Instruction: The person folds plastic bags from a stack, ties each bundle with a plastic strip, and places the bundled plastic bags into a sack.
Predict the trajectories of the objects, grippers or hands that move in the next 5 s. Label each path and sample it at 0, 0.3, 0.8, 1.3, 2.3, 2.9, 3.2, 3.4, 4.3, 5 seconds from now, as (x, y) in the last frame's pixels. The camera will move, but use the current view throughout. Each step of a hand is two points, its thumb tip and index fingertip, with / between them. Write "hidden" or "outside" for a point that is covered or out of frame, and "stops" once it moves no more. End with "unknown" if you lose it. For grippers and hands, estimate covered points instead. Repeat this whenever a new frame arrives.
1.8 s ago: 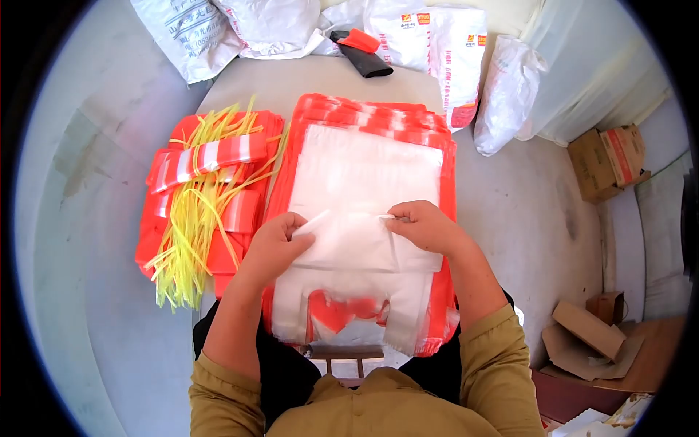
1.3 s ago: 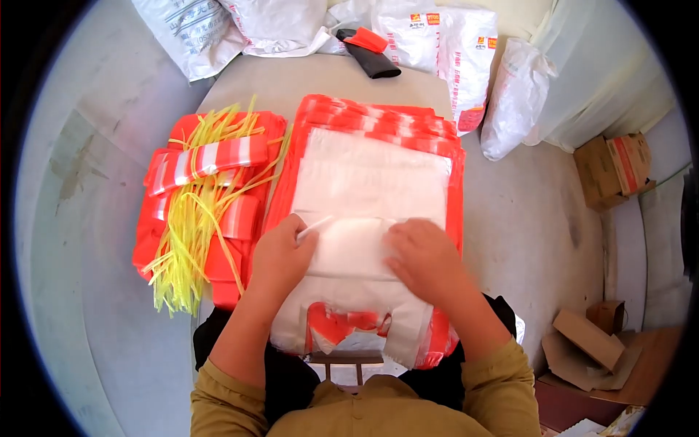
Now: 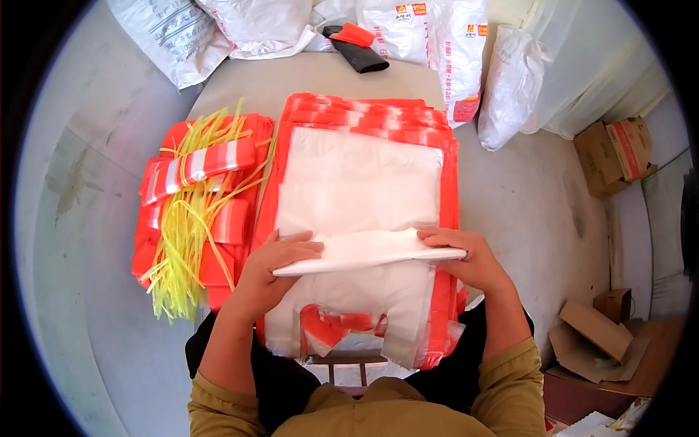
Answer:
bundle of white plastic bags: (366, 250) (366, 258) (364, 242) (369, 286) (364, 238) (364, 229) (360, 235) (358, 236) (368, 230) (383, 239)
left hand: (304, 270)/(317, 259) (299, 264)/(310, 259) (300, 254)/(294, 247) (288, 298)/(312, 275) (291, 250)/(270, 205) (348, 279)/(350, 236) (337, 277)/(343, 231) (329, 272)/(340, 235) (351, 286)/(330, 229) (362, 285)/(364, 242)
right hand: (436, 261)/(425, 241) (439, 257)/(427, 243) (435, 233)/(434, 231) (431, 285)/(415, 270) (433, 228)/(434, 219) (362, 289)/(358, 240) (384, 265)/(371, 231) (395, 250)/(381, 230) (389, 237)/(404, 191) (408, 243)/(406, 202)

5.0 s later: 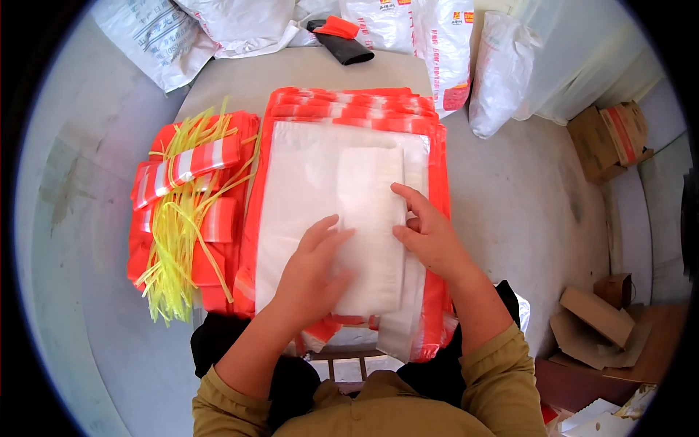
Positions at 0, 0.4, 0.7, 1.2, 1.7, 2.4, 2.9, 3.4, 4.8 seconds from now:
bundle of white plastic bags: (370, 229) (394, 237) (395, 237) (394, 237) (391, 236) (381, 226) (378, 225) (376, 230) (390, 236)
left hand: (350, 278)/(350, 233) (355, 284)/(373, 255) (359, 285)/(372, 254) (363, 290)/(376, 244) (366, 291)/(376, 242) (381, 304)/(395, 257) (387, 312)/(403, 272) (387, 317)/(411, 284) (357, 279)/(361, 262)
right hand: (396, 233)/(393, 191) (433, 237)/(432, 220) (430, 243)/(431, 236) (423, 248)/(421, 241) (408, 253)/(410, 251) (402, 235)/(391, 212) (396, 200)/(388, 180) (390, 194)/(381, 161) (419, 227)/(428, 187)

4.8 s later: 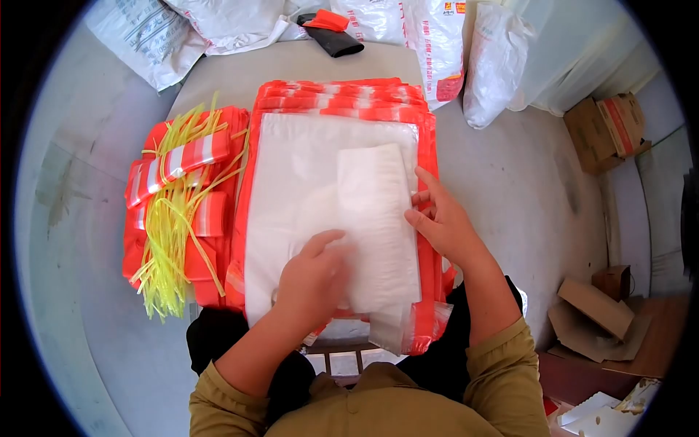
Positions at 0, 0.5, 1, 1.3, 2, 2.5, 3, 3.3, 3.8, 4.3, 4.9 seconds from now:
bundle of white plastic bags: (378, 225) (374, 221) (375, 218) (346, 221) (326, 218) (345, 231) (350, 222) (347, 220) (344, 232) (362, 230) (362, 230)
yellow plastic strip: hidden hidden hidden hidden (174, 225) (167, 223) (171, 223) (203, 247) (256, 232) (307, 213) (303, 232)
left hand: (344, 270)/(348, 252) (353, 277)/(355, 258) (342, 261)/(327, 216) (338, 248)/(328, 221) (328, 245)/(309, 209) (215, 243)/(201, 230) (201, 227)/(228, 218) (290, 223)/(332, 217) (339, 243)/(343, 217) (320, 241)/(300, 195) (320, 262)/(323, 241)
right hand: (407, 216)/(416, 175) (383, 236)/(404, 168) (387, 228)/(415, 156) (365, 224)/(394, 165) (345, 250)/(338, 210) (368, 249)/(361, 208) (375, 231)/(366, 188) (373, 234)/(366, 186) (388, 239)/(380, 203) (449, 222)/(448, 219) (464, 218)/(462, 200)

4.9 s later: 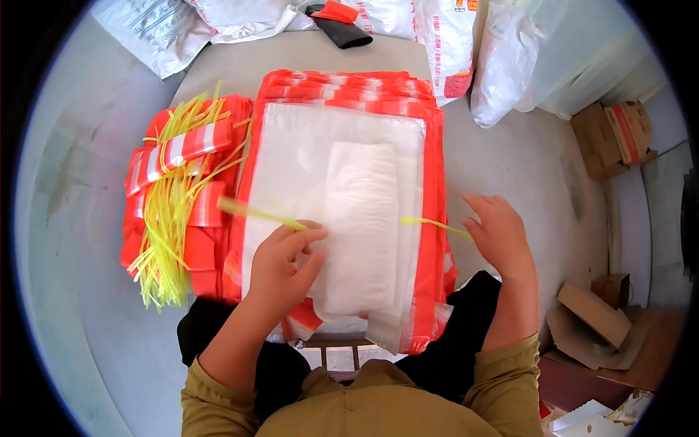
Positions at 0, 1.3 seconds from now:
yellow plastic strip: (303, 226) (424, 216)
left hand: (319, 257)/(323, 235) (350, 264)/(358, 247)
right hand: (469, 218)/(467, 199) (444, 206)/(430, 203)

